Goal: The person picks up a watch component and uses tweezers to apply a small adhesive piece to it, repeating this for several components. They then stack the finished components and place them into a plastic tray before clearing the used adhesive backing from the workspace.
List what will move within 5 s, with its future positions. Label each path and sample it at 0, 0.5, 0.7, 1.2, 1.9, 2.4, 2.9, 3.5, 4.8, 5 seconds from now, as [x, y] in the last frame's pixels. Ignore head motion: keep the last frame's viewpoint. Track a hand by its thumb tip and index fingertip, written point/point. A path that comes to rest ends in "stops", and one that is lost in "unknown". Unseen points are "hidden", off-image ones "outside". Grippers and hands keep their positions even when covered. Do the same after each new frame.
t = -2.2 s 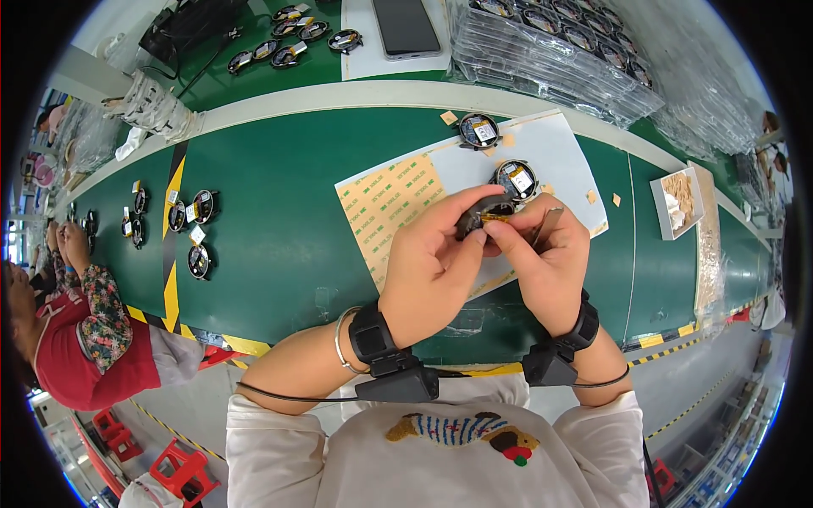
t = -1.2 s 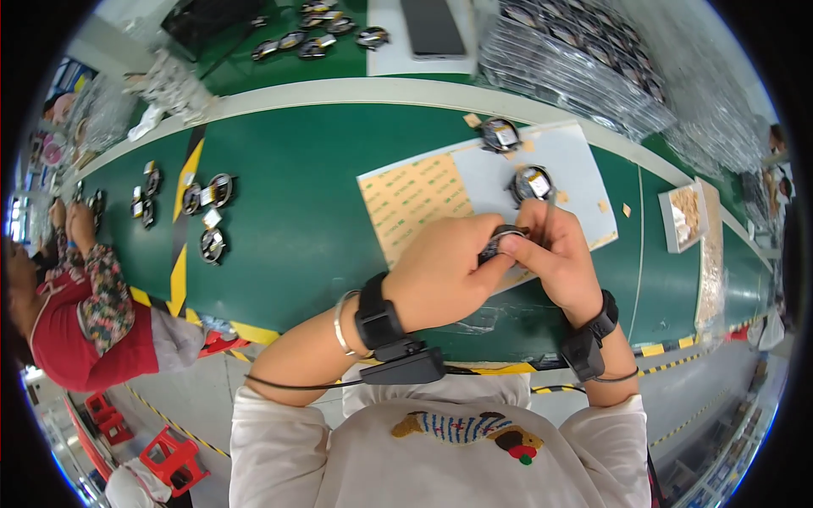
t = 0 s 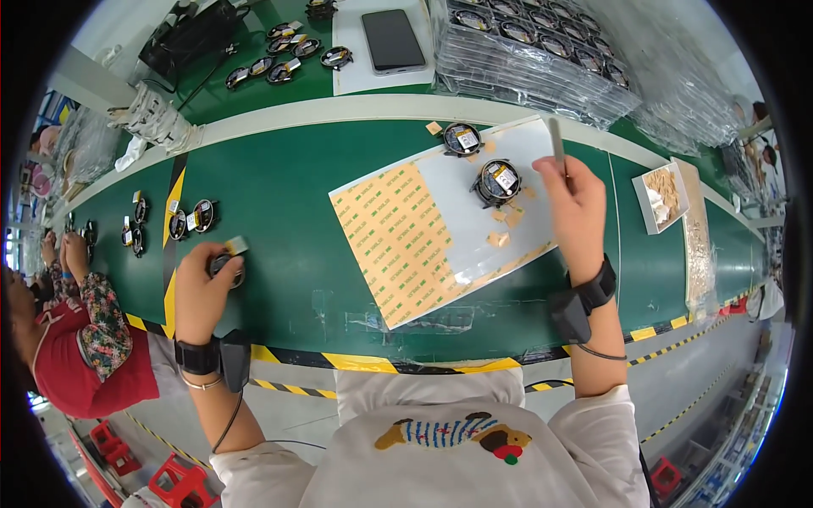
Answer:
metal tweezers: [558, 150] [509, 218] [507, 217] [541, 207] [527, 237] [549, 209] [511, 251] [527, 236] [574, 178] [580, 171]
round black watch case with battery: [227, 269] [424, 186] [420, 184] [453, 211] [443, 218] [445, 212] [462, 235] [459, 213] [457, 243] [524, 203]
left hand: [234, 259]/[222, 243] [415, 180]/[423, 181] [407, 180]/[418, 174] [439, 216]/[459, 191] [447, 218]/[459, 203] [428, 210]/[461, 196] [457, 232]/[477, 234] [458, 227]/[469, 198] [455, 255]/[444, 241] [337, 212]/[325, 195]
right hand: [537, 169]/[540, 173] [482, 220]/[480, 217] [484, 223]/[484, 218] [513, 205]/[515, 196] [491, 234]/[495, 218] [525, 218]/[522, 204] [487, 233]/[484, 215] [475, 226]/[479, 216] [469, 240]/[485, 235] [528, 193]/[539, 190]

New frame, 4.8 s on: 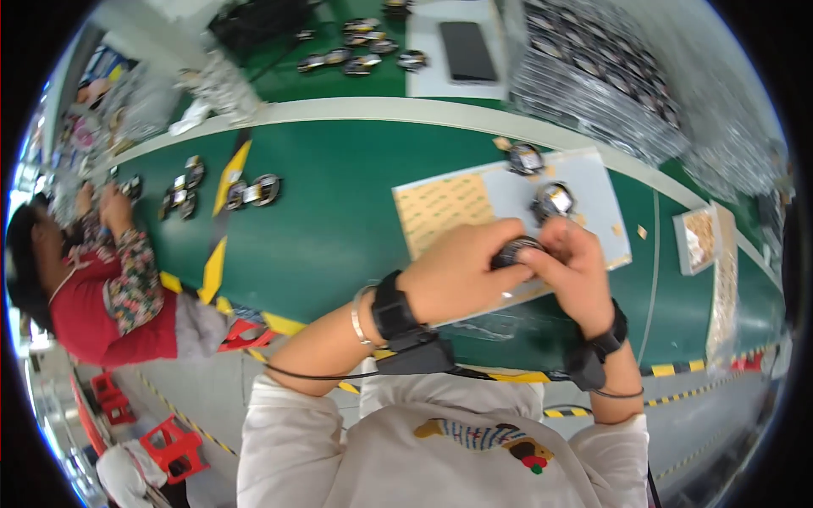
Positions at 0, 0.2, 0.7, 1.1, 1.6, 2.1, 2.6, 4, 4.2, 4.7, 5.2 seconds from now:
metal tweezers: [627, 211] [633, 204] [602, 174] [644, 214] [589, 239] [566, 254] [560, 241] [585, 241] [613, 236] [568, 240] [570, 237]
round black watch case with battery: [518, 254] [581, 226] [562, 198] stops
round black watch case with battery: [266, 189] [266, 189] [290, 185] [519, 208] [524, 225] [505, 208] [483, 189] [508, 224] [513, 219] [524, 228] [523, 230]
left hand: [514, 265]/[505, 250] [407, 207]/[397, 188] [295, 178]/[283, 169] [506, 219]/[518, 183] [507, 235]/[525, 200] [495, 220]/[504, 193] [476, 202]/[482, 174] [494, 214]/[524, 213] [496, 215]/[525, 209] [517, 232]/[533, 223] [516, 242]/[528, 226]
right hand: [526, 253]/[541, 252] [583, 218]/[594, 217] [586, 185]/[588, 182] [641, 205]/[623, 199] [564, 236]/[574, 224] [542, 256]/[550, 242] [535, 244]/[543, 233] [571, 240]/[572, 233] [586, 239]/[586, 232] [532, 250]/[546, 242] [526, 249]/[538, 241]

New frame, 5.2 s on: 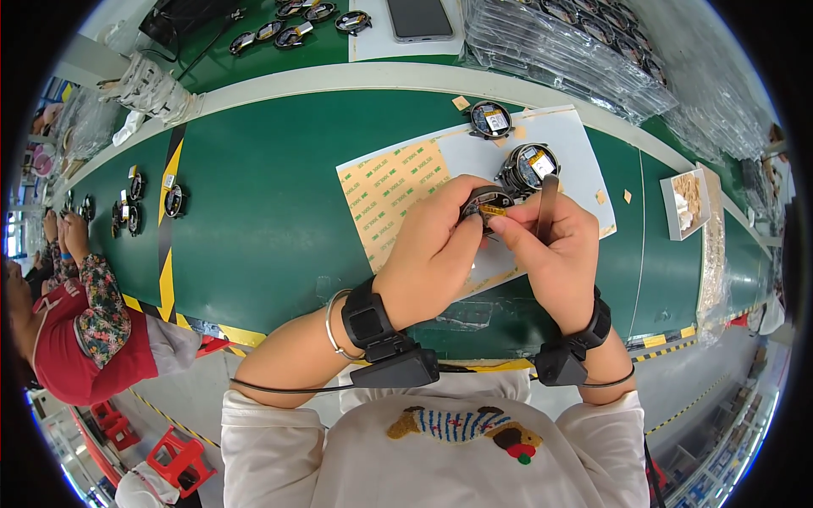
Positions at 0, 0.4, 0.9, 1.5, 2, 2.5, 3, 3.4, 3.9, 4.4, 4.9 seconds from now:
metal tweezers: [546, 210] [546, 191] [531, 203] [583, 136] [586, 159] [593, 165] [573, 197] [532, 210] [545, 193] [561, 203] [559, 218]
round black watch case with battery: [488, 208] [494, 214] [495, 232] [538, 165] [536, 146] stops
round black watch case with battery: [174, 201] [174, 201] [174, 201] [174, 201] [174, 201] [244, 235] [270, 255] stops
round black watch case with battery: hidden hidden hidden hidden hidden [220, 194] [266, 180] [429, 169] [432, 179] [462, 193] [466, 208]
round black watch case with battery: [136, 185] [136, 185] [136, 185] [136, 185] [136, 185] [186, 177] [227, 170] stops
left hand: [481, 220]/[495, 200] [489, 231]/[492, 204] [490, 247]/[480, 233] [325, 148]/[311, 115] [140, 187]/[125, 185] [235, 205]/[217, 174] [291, 173]/[279, 171] [418, 158]/[426, 152] [421, 176]/[428, 158] [448, 199]/[458, 174] [454, 219]/[476, 183]
right hand: [494, 227]/[508, 217] [504, 228]/[520, 201] [491, 241]/[506, 226] [550, 161]/[566, 160] [568, 163]/[575, 164] [573, 167]/[573, 168] [569, 186]/[540, 197] [500, 209]/[507, 194] [516, 192]/[522, 180] [545, 194]/[549, 189] [529, 214]/[536, 202]

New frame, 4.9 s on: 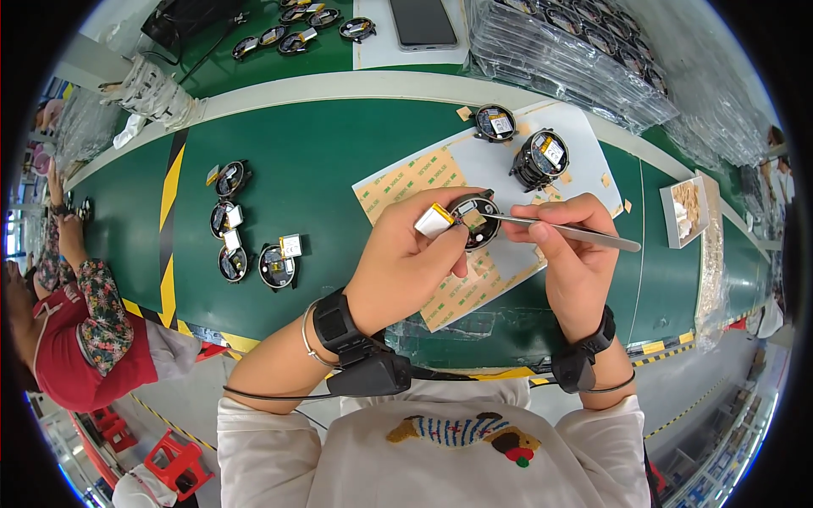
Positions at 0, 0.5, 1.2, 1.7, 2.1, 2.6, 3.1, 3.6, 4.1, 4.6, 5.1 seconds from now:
metal tweezers: [563, 231] [565, 237] [540, 255] [549, 242] [550, 231] [566, 219] [558, 215] [551, 222] [531, 222] [513, 223] [547, 211]
round black watch case with battery: [473, 221] [474, 218] [450, 203] [474, 209] [474, 202] [495, 187] [486, 197] [464, 220] [489, 245] [464, 229] [473, 216]
left hand: [461, 232]/[482, 196] [462, 230]/[482, 197] [456, 202]/[462, 192] [473, 215]/[480, 200] [468, 218]/[482, 184] [483, 202]/[489, 172] [480, 215]/[491, 186] [458, 238]/[477, 194] [469, 254]/[485, 228] [455, 243]/[470, 202] [468, 221]/[475, 197]
right hand: [534, 227]/[541, 215] [542, 234]/[551, 226] [515, 246]/[526, 232] [519, 234]/[520, 223] [520, 226]/[523, 213] [538, 212]/[541, 202] [532, 213]/[537, 203] [518, 223]/[528, 215] [509, 245]/[513, 234] [467, 251]/[485, 229] [492, 227]/[504, 223]

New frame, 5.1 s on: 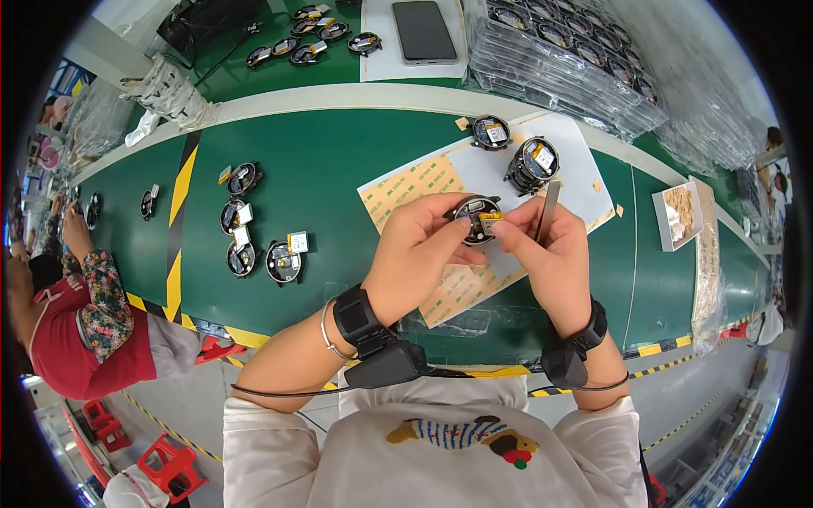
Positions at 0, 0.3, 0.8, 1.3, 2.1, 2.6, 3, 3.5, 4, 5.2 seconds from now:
metal tweezers: [547, 213] [537, 223] [539, 231] [542, 206] [585, 171] [607, 157] [547, 203] [529, 211] [540, 215] [547, 224]
round black watch case with battery: [283, 263] [283, 263] [283, 263] [283, 263] [283, 263] [283, 264] [319, 248] [427, 176] [434, 187] [454, 207]
round black watch case with battery: [476, 220] [472, 222] [481, 221] [488, 234] [523, 193] [543, 150] stops
left hand: [471, 224]/[478, 202] [465, 222]/[474, 204] [466, 231]/[484, 206] [479, 249]/[478, 240] [439, 243]/[435, 196] [284, 262]/[277, 226] [309, 240]/[303, 213] [415, 170]/[430, 161] [422, 191]/[440, 167] [434, 206]/[455, 182]
right hand: [495, 230]/[507, 226] [486, 236]/[499, 239] [490, 236]/[504, 235] [495, 238]/[514, 228] [526, 190]/[544, 184] [590, 155]/[590, 153] [527, 196]/[518, 200] [505, 211]/[510, 201] [517, 208]/[523, 204] [535, 217]/[542, 212]

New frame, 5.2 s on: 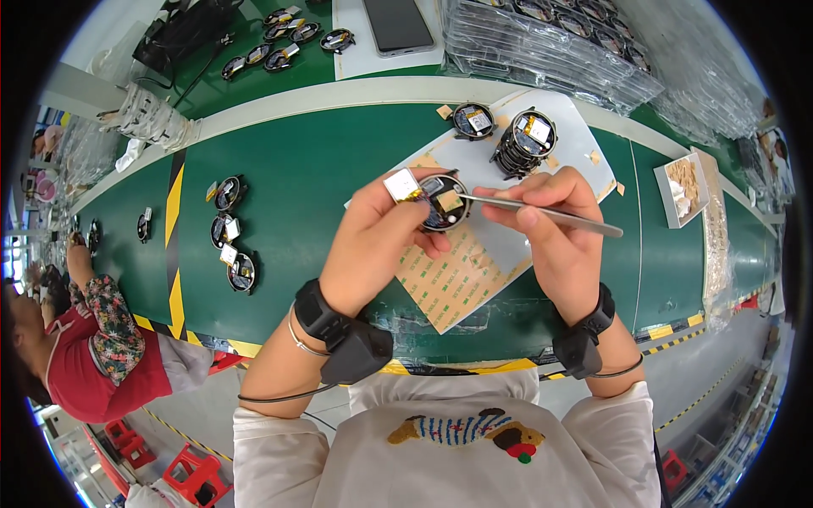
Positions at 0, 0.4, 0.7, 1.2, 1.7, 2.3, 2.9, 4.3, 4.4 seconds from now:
metal tweezers: [541, 213] [536, 235] [525, 251] [520, 243] [529, 225] [535, 231] [540, 237] hidden hidden
round black watch case with battery: [442, 202] [447, 208] [437, 212] [432, 210] [440, 213] [464, 245] [459, 212] [540, 227] [553, 223]
left hand: [420, 203]/[441, 175] [436, 212]/[452, 185] [442, 209]/[444, 199] [443, 215]/[442, 202] [439, 217]/[442, 198] [463, 237]/[479, 228] [453, 218]/[464, 191] [375, 208]/[359, 205] [334, 184]/[316, 189]
right hand: [527, 207]/[535, 200] [509, 232]/[519, 221] [500, 244]/[507, 236] [494, 242]/[505, 229] [505, 229]/[514, 218] [475, 227]/[464, 213] [472, 227]/[483, 227] [541, 225]/[555, 220] [560, 219]/[573, 214]

